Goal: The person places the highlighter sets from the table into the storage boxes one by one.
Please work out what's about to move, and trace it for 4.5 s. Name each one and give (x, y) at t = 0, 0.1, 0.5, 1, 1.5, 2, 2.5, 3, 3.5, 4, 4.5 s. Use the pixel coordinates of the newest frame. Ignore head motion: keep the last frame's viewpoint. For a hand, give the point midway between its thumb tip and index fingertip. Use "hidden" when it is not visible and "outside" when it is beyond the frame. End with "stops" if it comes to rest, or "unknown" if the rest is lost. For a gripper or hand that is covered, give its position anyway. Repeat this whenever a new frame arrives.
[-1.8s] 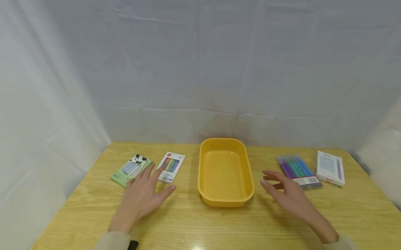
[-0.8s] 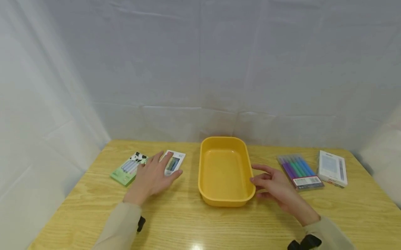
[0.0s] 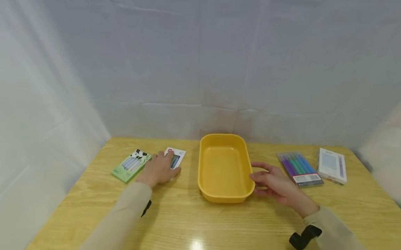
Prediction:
white highlighter box with red logo: (172, 162) (172, 163) (173, 163) (178, 157) (199, 158) (221, 166) (227, 170) (228, 174) (229, 179) (227, 182) (226, 182)
left hand: (172, 158) (172, 158) (172, 159) (178, 153) (197, 159) (218, 168) (226, 174) (227, 178) (228, 182) (226, 184) (227, 176)

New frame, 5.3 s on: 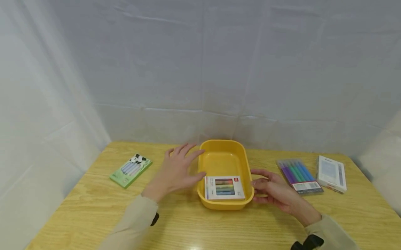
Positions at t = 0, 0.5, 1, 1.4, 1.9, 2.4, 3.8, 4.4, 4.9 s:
green highlighter box with cow print: (131, 170) (131, 170) (131, 170) (131, 170) (133, 170) (133, 170) (201, 154) (220, 154) (227, 158)
left hand: (200, 161) (180, 165) (158, 163) (147, 163) (141, 165) (140, 164) (202, 156) (221, 156) (228, 161)

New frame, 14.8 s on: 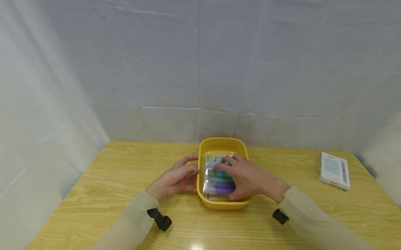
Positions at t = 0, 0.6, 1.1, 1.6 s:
right hand: (213, 181) (213, 185) (214, 175) (225, 163)

